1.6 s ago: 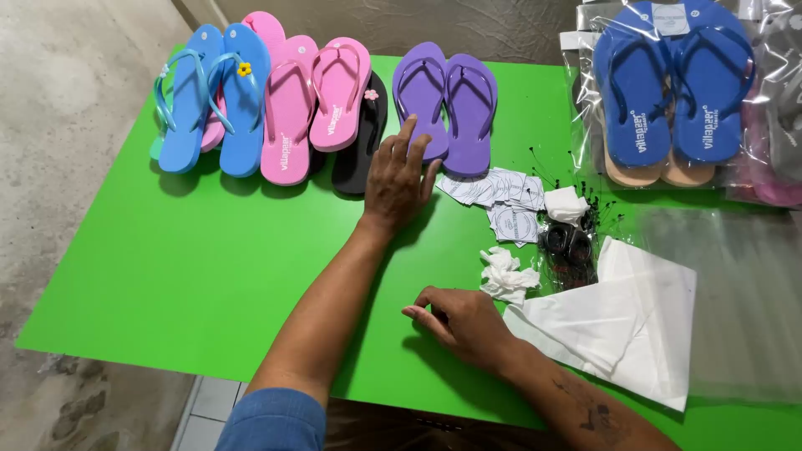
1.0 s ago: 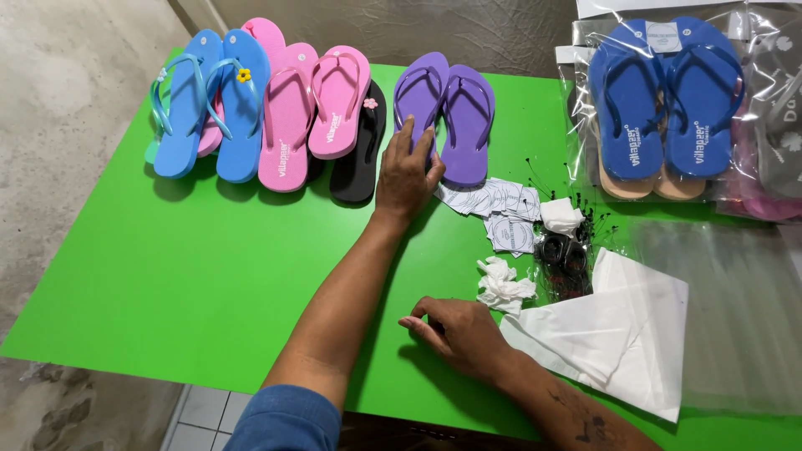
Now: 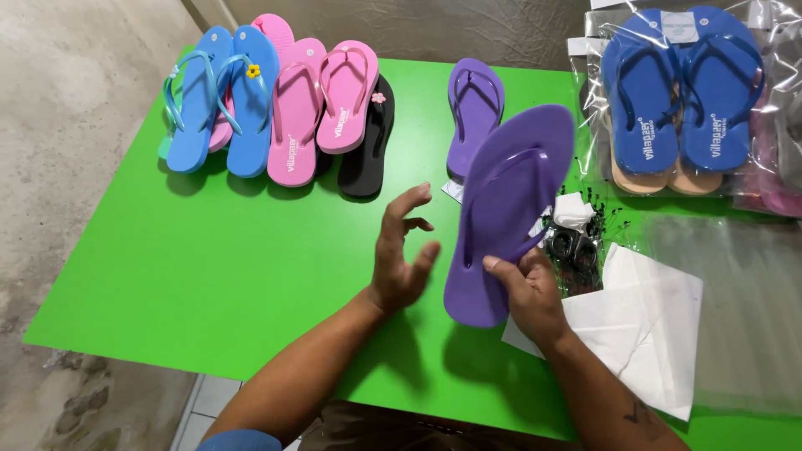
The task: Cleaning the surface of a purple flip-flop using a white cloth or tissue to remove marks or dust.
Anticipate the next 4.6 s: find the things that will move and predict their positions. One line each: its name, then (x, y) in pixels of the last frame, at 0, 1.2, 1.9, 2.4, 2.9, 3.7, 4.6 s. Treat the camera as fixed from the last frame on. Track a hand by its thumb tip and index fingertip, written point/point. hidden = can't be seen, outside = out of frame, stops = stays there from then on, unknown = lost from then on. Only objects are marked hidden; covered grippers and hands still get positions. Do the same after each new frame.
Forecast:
purple flip-flop: (508, 210) (429, 190) (433, 192) (443, 202) (420, 213) (430, 266) (425, 270)
folded white tissue wad: (571, 209) (571, 209) (571, 209) (571, 209) (571, 209) (565, 209) (514, 266)
left hand: (436, 245)/(424, 191) (421, 207)/(409, 181) (425, 216)/(417, 197) (432, 223)/(425, 203) (381, 183)/(413, 198) (421, 223)/(422, 216) (426, 224)/(423, 218)
right hand: (483, 255)/(480, 260) (471, 257)/(464, 252) (471, 253)/(471, 251) (502, 244)/(481, 261) (462, 266)/(456, 266) (558, 223)/(570, 215) (516, 233)/(503, 240)

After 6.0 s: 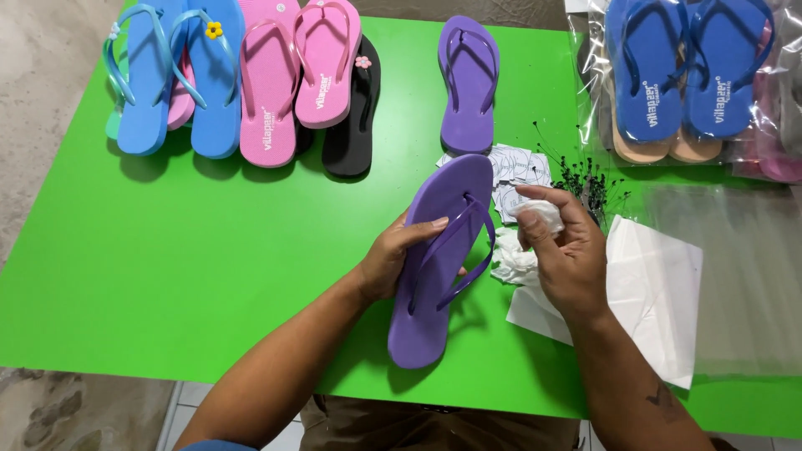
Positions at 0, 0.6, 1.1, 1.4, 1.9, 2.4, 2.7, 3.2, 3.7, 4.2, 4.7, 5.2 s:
purple flip-flop: (436, 259) (435, 267) (432, 258) (424, 247) (420, 235) (444, 257) (444, 257) (450, 277) (433, 251) (437, 251) (449, 262) (445, 262)
folded white tissue wad: (540, 218) (499, 221) (511, 236) (493, 246) (474, 258) (493, 245) (500, 226) (488, 255) (468, 279) (455, 272) (514, 232) (464, 273)
left hand: (452, 223)/(461, 214) (442, 222)/(465, 203) (429, 203)/(453, 209) (408, 187)/(433, 200) (393, 182)/(418, 188) (437, 214)/(444, 180) (432, 217)/(442, 185) (455, 232)/(454, 189) (425, 209)/(431, 178) (425, 204)/(450, 191) (444, 208)/(478, 213) (459, 215)/(482, 193)
right hand: (523, 213)/(522, 187) (501, 228)/(490, 212) (509, 236)/(502, 221) (491, 243)/(484, 230) (473, 258)/(468, 251) (475, 243)/(497, 253) (496, 231)/(504, 227) (486, 247)/(480, 228) (459, 281)/(456, 264) (448, 273)/(447, 261) (502, 231)/(513, 229) (466, 276)/(456, 260)

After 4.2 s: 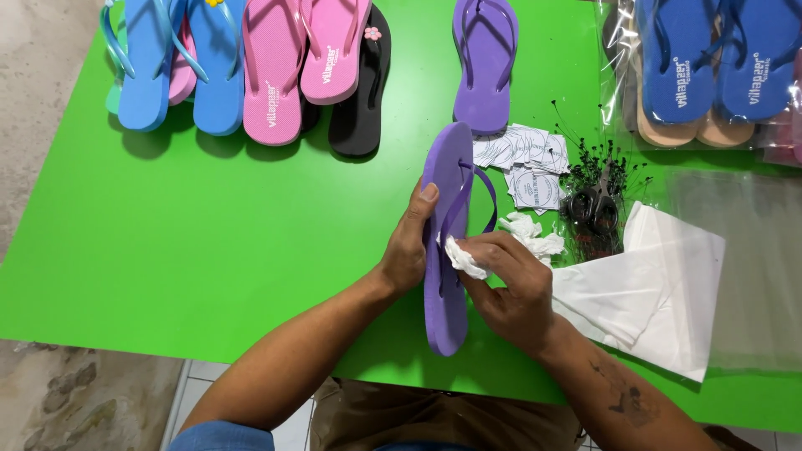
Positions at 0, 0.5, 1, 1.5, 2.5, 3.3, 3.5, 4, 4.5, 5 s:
purple flip-flop: (446, 236) (458, 247) (455, 248) (463, 238) (458, 236) (442, 229) (459, 252) (463, 277) (470, 276) (469, 264)
folded white tissue wad: (465, 258) (529, 217) (473, 259) (528, 211) (515, 229) (539, 222) (588, 191) (510, 240) (575, 180) (578, 179)
left hand: (434, 186)/(461, 173) (454, 191)/(490, 197) (471, 199)/(495, 175) (463, 205)/(477, 166) (474, 211)/(476, 162) (435, 179)/(460, 169) (478, 214)/(485, 206) (505, 277)/(512, 232) (506, 282)/(508, 245) (507, 262)/(503, 227)
right hand: (457, 258)/(456, 247) (516, 216)/(527, 214) (475, 262)/(466, 245) (516, 217)/(511, 213) (513, 220)/(510, 202) (529, 224)/(529, 218) (568, 190)/(577, 190) (489, 243)/(497, 233) (552, 177)/(574, 182) (558, 172)/(581, 186)

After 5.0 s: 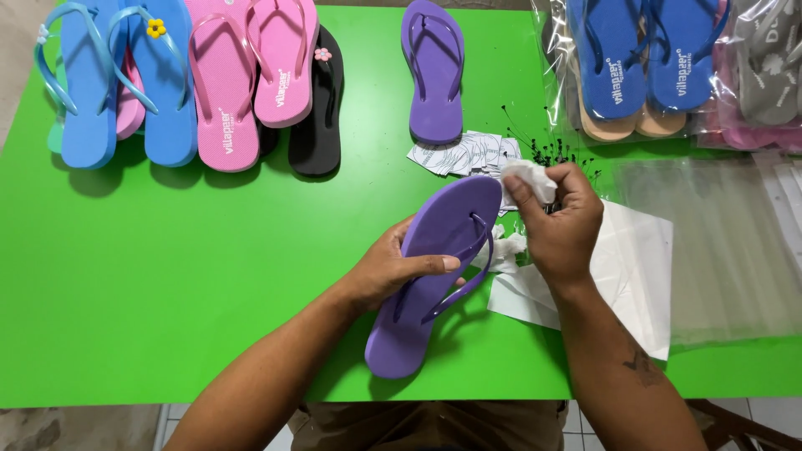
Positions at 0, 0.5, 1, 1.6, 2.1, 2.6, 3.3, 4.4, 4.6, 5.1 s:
purple flip-flop: (432, 276) (428, 266) (420, 244) (438, 249) (434, 253) (434, 255) (450, 267) (436, 234) (436, 237) (432, 241)
folded white tissue wad: (528, 182) (532, 176) (480, 228) (505, 213) (465, 228) (472, 229) (512, 189) (469, 220) (475, 215) (478, 215)
left hand: (467, 270)/(461, 235) (463, 253)/(457, 224) (403, 206)/(380, 152) (447, 254)/(407, 173) (424, 252)/(408, 176) (427, 256)/(410, 176) (438, 269)/(434, 188) (392, 196)/(439, 189) (393, 196)/(452, 195) (388, 193)/(453, 213)
right hand: (508, 177)/(532, 188) (512, 169)/(533, 181) (460, 234)/(477, 236) (486, 210)/(501, 211) (435, 230)/(457, 226) (443, 229)/(460, 222) (491, 184)/(512, 186) (451, 221)/(466, 219) (453, 220)/(468, 217) (447, 216)/(465, 216)

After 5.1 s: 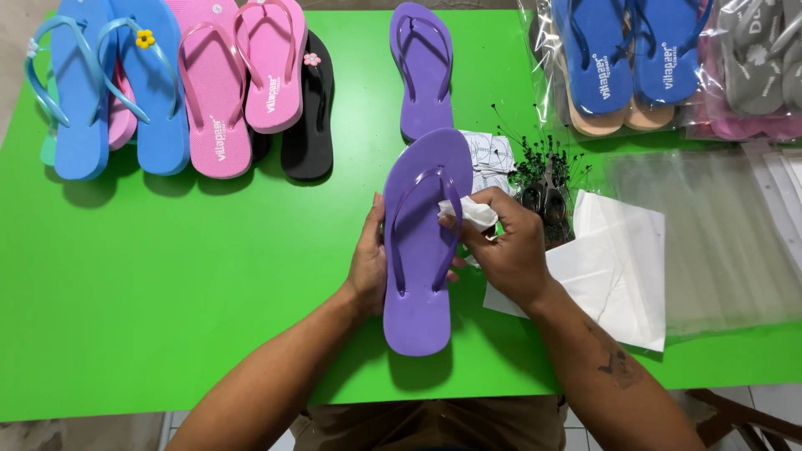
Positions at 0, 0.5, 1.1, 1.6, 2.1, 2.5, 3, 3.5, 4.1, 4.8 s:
purple flip-flop: (424, 241) (424, 239) (428, 232) (420, 215) (381, 193) (367, 188) (367, 186) (341, 178) (358, 183) (365, 178)
folded white tissue wad: (469, 213) (520, 172) (441, 217) (444, 226) (469, 225) (407, 275) (405, 295) (398, 283) (391, 292) (432, 269)
left hand: (378, 195)/(444, 212) (388, 200)/(439, 212) (397, 209)/(435, 204) (388, 203)/(428, 194) (346, 195)/(383, 179) (334, 192)/(370, 176) (335, 187)/(375, 183) (313, 185)/(354, 172) (331, 188)/(366, 177) (364, 164)/(368, 190)
right hand: (438, 216)/(455, 214) (516, 176)/(521, 181) (447, 219)/(442, 206) (442, 229)/(438, 214) (461, 222)/(461, 217) (404, 274)/(402, 265) (400, 294)/(394, 283) (399, 282)/(391, 273) (393, 291)/(377, 280) (427, 271)/(418, 263)

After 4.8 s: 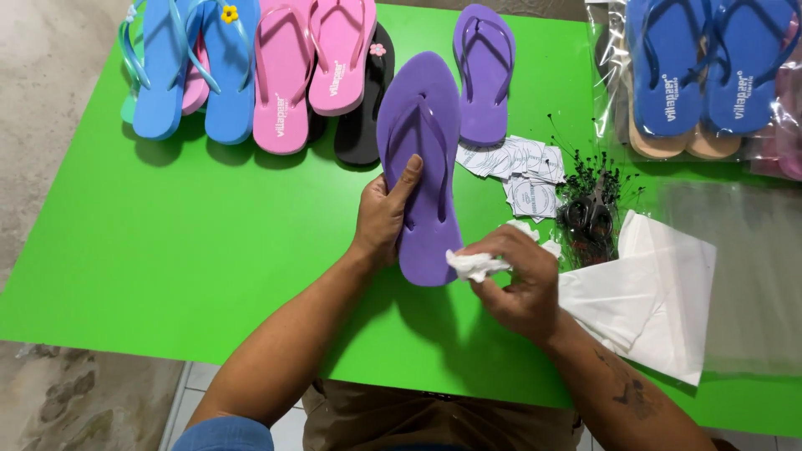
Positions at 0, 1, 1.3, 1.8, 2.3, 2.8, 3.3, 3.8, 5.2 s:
purple flip-flop: (421, 168) (435, 177) (427, 175) (477, 229) (489, 255) (501, 295) (444, 208) (476, 258) (412, 198)
folded white tissue wad: (475, 264) (472, 264) (486, 283) (525, 232) (613, 199) (545, 213) (553, 189) (585, 178) (449, 279)
left hand: (423, 154)/(421, 179) (435, 156)/(432, 179) (420, 153)/(414, 141) (479, 206)/(475, 176) (492, 240)/(500, 200) (502, 291)/(520, 257) (452, 197)/(472, 192) (493, 239)/(487, 204) (419, 160)/(409, 171)
right hand: (469, 266)/(462, 256) (476, 261)/(462, 245) (481, 279)/(472, 273) (513, 230)/(526, 238) (617, 188)/(608, 203) (541, 203)/(535, 212) (547, 182)/(558, 183) (572, 176)/(579, 179) (453, 283)/(440, 270)

